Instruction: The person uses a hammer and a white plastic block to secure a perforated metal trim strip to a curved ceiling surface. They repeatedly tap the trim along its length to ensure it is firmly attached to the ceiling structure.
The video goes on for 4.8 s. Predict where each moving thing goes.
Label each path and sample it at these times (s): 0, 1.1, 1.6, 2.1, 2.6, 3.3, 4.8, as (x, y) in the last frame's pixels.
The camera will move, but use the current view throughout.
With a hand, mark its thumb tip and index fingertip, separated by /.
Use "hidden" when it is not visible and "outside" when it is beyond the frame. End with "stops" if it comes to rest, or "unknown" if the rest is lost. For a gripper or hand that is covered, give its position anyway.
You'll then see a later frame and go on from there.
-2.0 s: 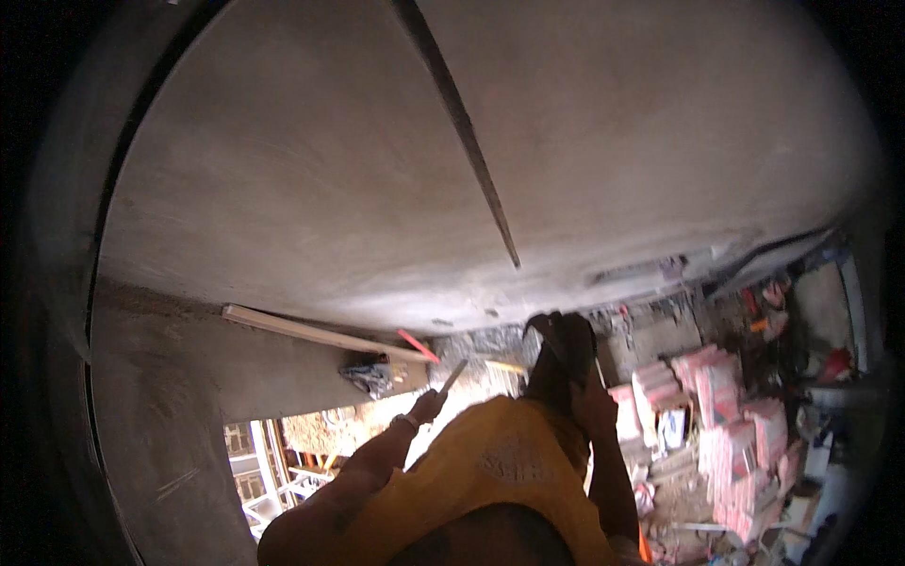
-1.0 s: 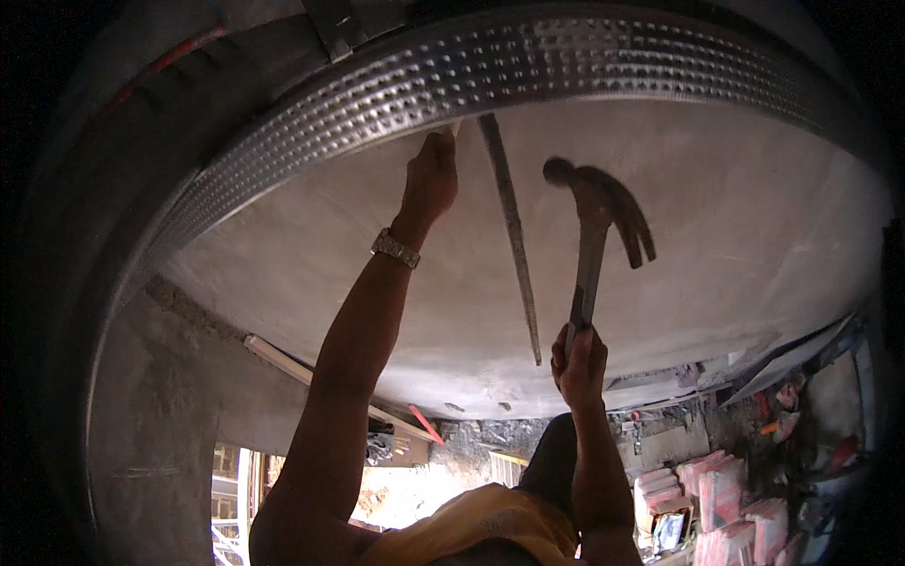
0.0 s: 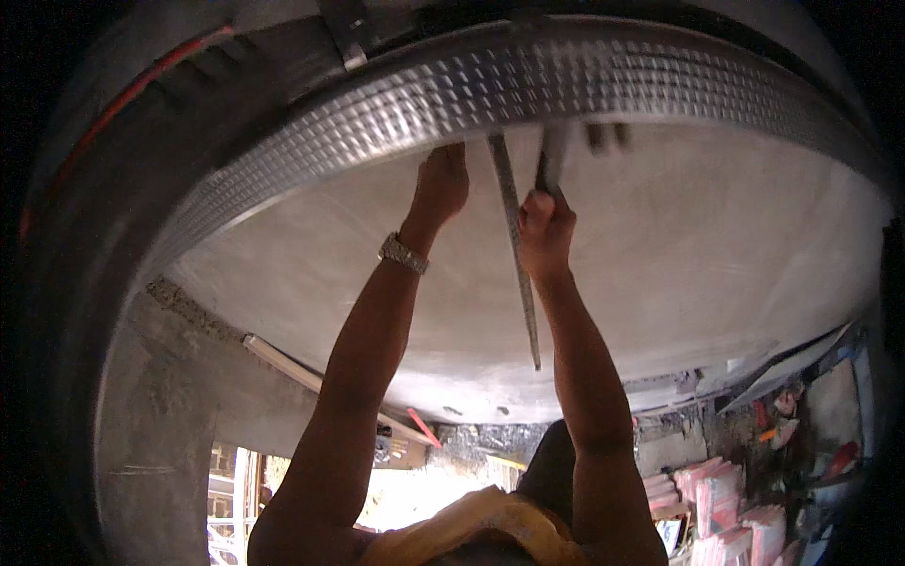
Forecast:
claw hammer: (550, 163) (462, 229) (463, 168) (499, 143) (486, 146) (478, 165) (511, 134)
pale stick with a nail: hidden (464, 148) (454, 137) (460, 115) (452, 109) (432, 118) (453, 94)
left hand: (459, 140)/(457, 155) (451, 140)/(469, 168) (459, 150)/(460, 162) (449, 141)/(458, 168) (445, 143)/(456, 167) (430, 129)/(427, 173) (441, 126)/(439, 156)
right hand: (531, 187)/(521, 203) (499, 274)/(529, 260) (492, 210)/(521, 209) (512, 184)/(540, 197) (496, 200)/(527, 210) (506, 226)/(523, 240) (506, 172)/(505, 211)

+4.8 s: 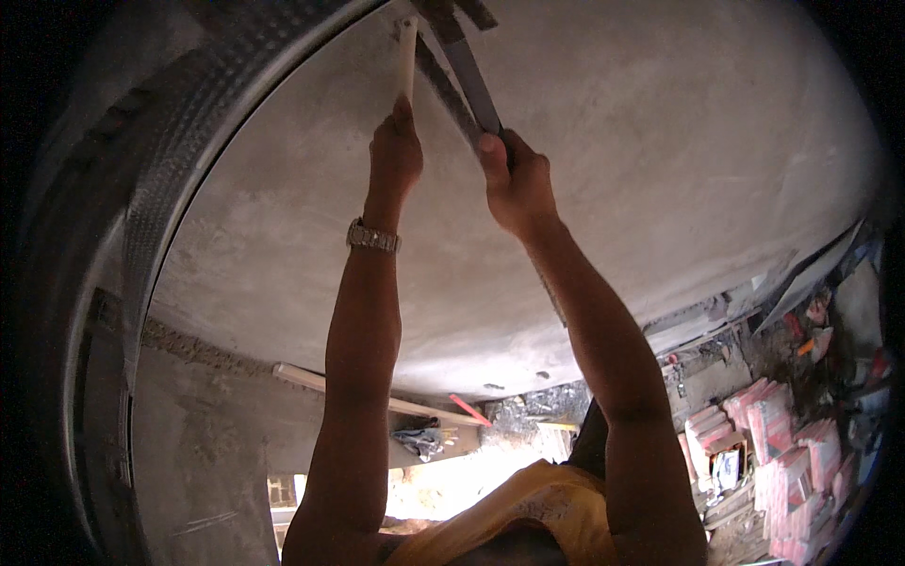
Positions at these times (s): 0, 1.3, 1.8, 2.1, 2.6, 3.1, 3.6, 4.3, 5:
claw hammer: (472, 88) (598, 374) (612, 382) (620, 395) (619, 396) (621, 397) (617, 395) (598, 394) (511, 418)
pale stick with a nail: (406, 68) hidden hidden (63, 369) (68, 357) (91, 350) (361, 392) (539, 383) (512, 395)
left hand: (402, 102)/(410, 132) (320, 323)/(304, 302) (157, 327)/(135, 323) (117, 325)/(83, 333) (104, 320)/(79, 328) (115, 325)/(84, 333) (123, 318)/(91, 328) (540, 401)/(546, 414) (515, 406)/(517, 412)
right hand: (477, 125)/(489, 166) (592, 413)/(599, 420) (600, 409)/(609, 422) (607, 420)/(618, 431) (609, 417)/(616, 433) (610, 418)/(618, 429) (606, 425)/(614, 440) (584, 432)/(591, 434) (577, 425)/(580, 425)

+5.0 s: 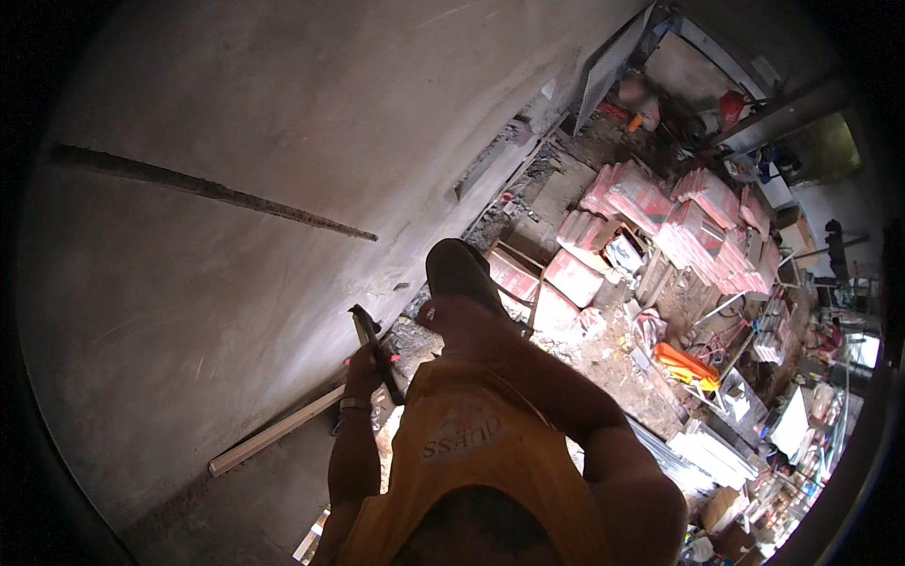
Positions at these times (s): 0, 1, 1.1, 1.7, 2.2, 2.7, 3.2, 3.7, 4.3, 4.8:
claw hammer: (379, 354) (390, 400) (389, 400) (399, 399) (406, 399) (380, 346) (407, 308) (388, 217) (229, 163) (99, 155)
pale stick with a nail: (363, 335) (382, 386) (381, 385) (398, 385) (396, 388) (358, 320) (358, 291) (113, 194) (60, 206) (54, 211)
left hand: (373, 342)/(380, 345) (395, 405)/(390, 409) (394, 404)/(389, 408) (398, 404)/(392, 407) (411, 413)/(406, 413) (381, 338)/(380, 342) (385, 317)/(386, 319) (134, 243)/(142, 241) (67, 250)/(80, 253) (65, 257)/(69, 261)
right hand: (420, 326)/(428, 322) (809, 257)/(807, 249) (808, 259)/(806, 251) (785, 268)/(788, 268) (747, 214)/(762, 218) (412, 308)/(419, 319) (400, 303)/(398, 305) (393, 239)/(394, 239) (245, 199)/(254, 192) (112, 182)/(131, 168)

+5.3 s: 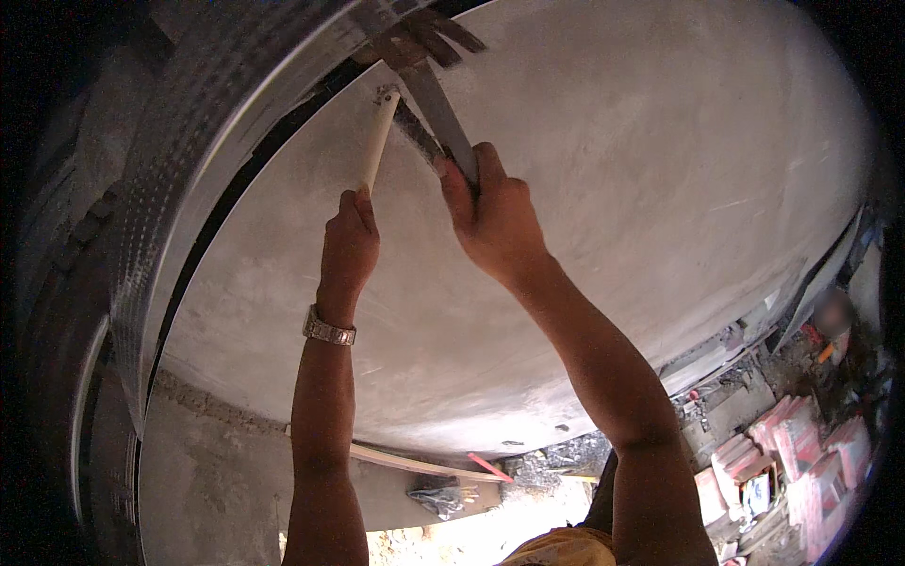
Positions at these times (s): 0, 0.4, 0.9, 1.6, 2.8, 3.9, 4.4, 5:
claw hammer: (443, 125) (450, 125) (458, 136) (463, 128) (567, 268) (463, 195) (481, 220) (531, 243)
pale stick with a nail: (376, 147) (380, 141) (373, 144) (381, 147) (416, 168) (396, 174) (381, 161) (389, 160)
left hand: (363, 193)/(362, 202) (366, 194)/(366, 199) (362, 184)/(359, 190) (378, 192)/(381, 203) (408, 211)/(398, 220) (387, 213)/(379, 222) (371, 196)/(391, 230) (390, 199)/(404, 222)
right hand: (444, 163)/(468, 170) (449, 165)/(470, 170) (459, 162)/(482, 179) (461, 158)/(485, 172) (559, 290)/(567, 314) (458, 221)/(476, 227) (472, 248)/(487, 257) (531, 273)/(537, 280)

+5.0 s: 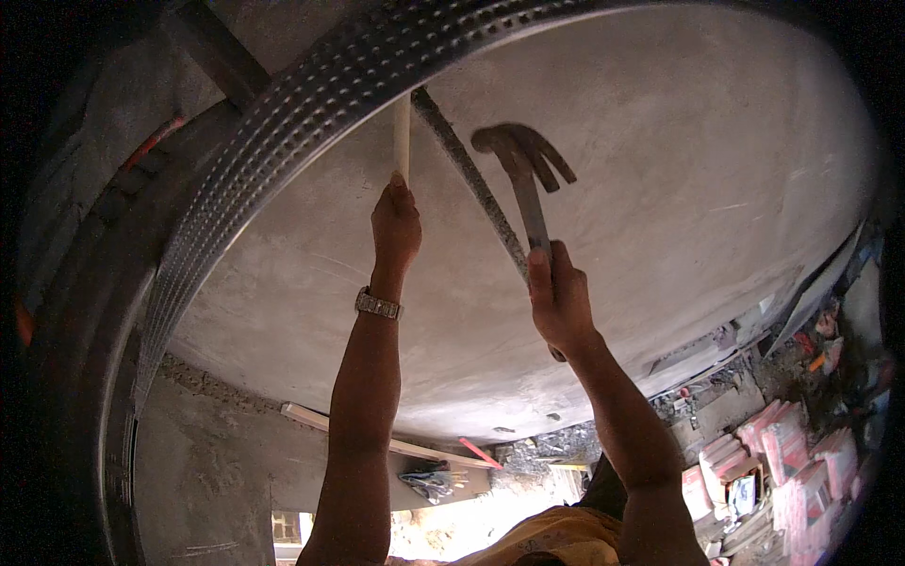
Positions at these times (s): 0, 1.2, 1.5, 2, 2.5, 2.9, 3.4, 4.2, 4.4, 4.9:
claw hammer: (534, 224) (527, 167) (496, 202) (445, 157) (431, 190) (447, 146) (482, 188) (458, 178) (456, 137) (534, 201)
pale stick with a nail: (402, 141) (397, 145) (414, 159) (423, 171) (419, 157) (419, 152) (403, 146) (409, 146) (410, 146) (385, 140)
left hand: (401, 178)/(413, 201) (390, 166)/(405, 200) (409, 171)/(425, 198) (429, 181)/(442, 197) (419, 181)/(437, 200) (420, 182)/(437, 196) (389, 175)/(391, 213) (410, 176)/(420, 184) (410, 171)/(420, 185) (372, 179)/(386, 217)
right hand: (534, 251)/(538, 259) (526, 191)/(541, 213) (503, 231)/(525, 232) (456, 188)/(486, 186) (458, 199)/(472, 183) (454, 180)/(485, 172) (488, 221)/(514, 234) (459, 205)/(481, 196) (460, 161)/(482, 174) (533, 222)/(538, 248)

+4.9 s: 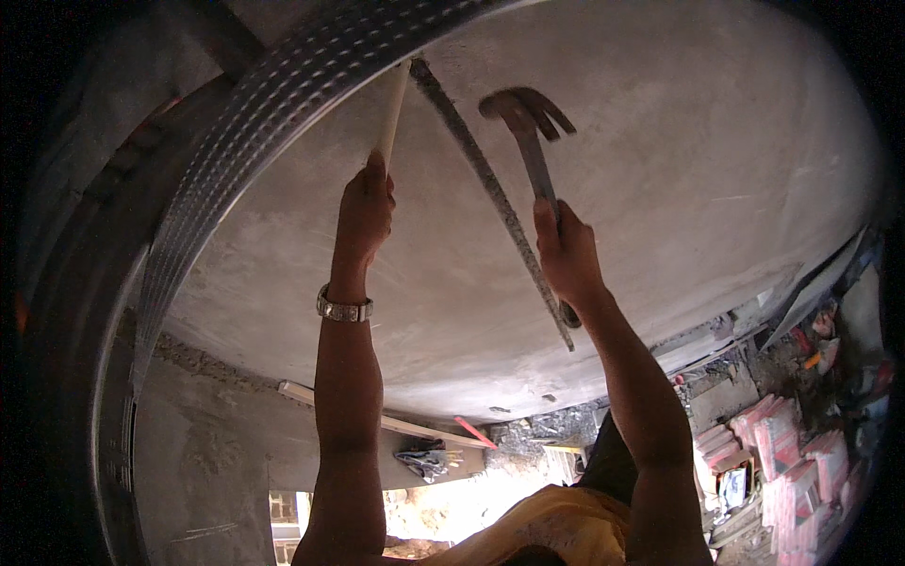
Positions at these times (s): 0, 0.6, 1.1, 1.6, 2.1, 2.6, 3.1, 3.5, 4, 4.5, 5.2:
claw hammer: (540, 181) (489, 133) (498, 163) (541, 170) (482, 110) (575, 232) (589, 320) (522, 242) (512, 200) (615, 182) (469, 135)
pale stick with a nail: (390, 116) (414, 117) (393, 122) (399, 115) (396, 128) (410, 148) hidden hidden hidden hidden (430, 149)
left hand: (376, 155)/(390, 193) (402, 163)/(396, 178) (378, 161)/(392, 201) (386, 158)/(387, 182) (388, 149)/(388, 179) (397, 178)/(426, 206) (422, 153)/(448, 168) (425, 153)/(447, 167) (426, 163)/(439, 160) (474, 154)/(473, 148) (441, 155)/(432, 152)
right hand: (540, 202)/(543, 228) (481, 160)/(486, 174) (499, 191)/(503, 220) (535, 201)/(525, 228) (471, 125)/(485, 153) (572, 250)/(564, 277) (581, 354)/(584, 344) (534, 274)/(553, 271) (434, 193)/(466, 163) (465, 153)/(490, 129) (461, 147)/(505, 148)

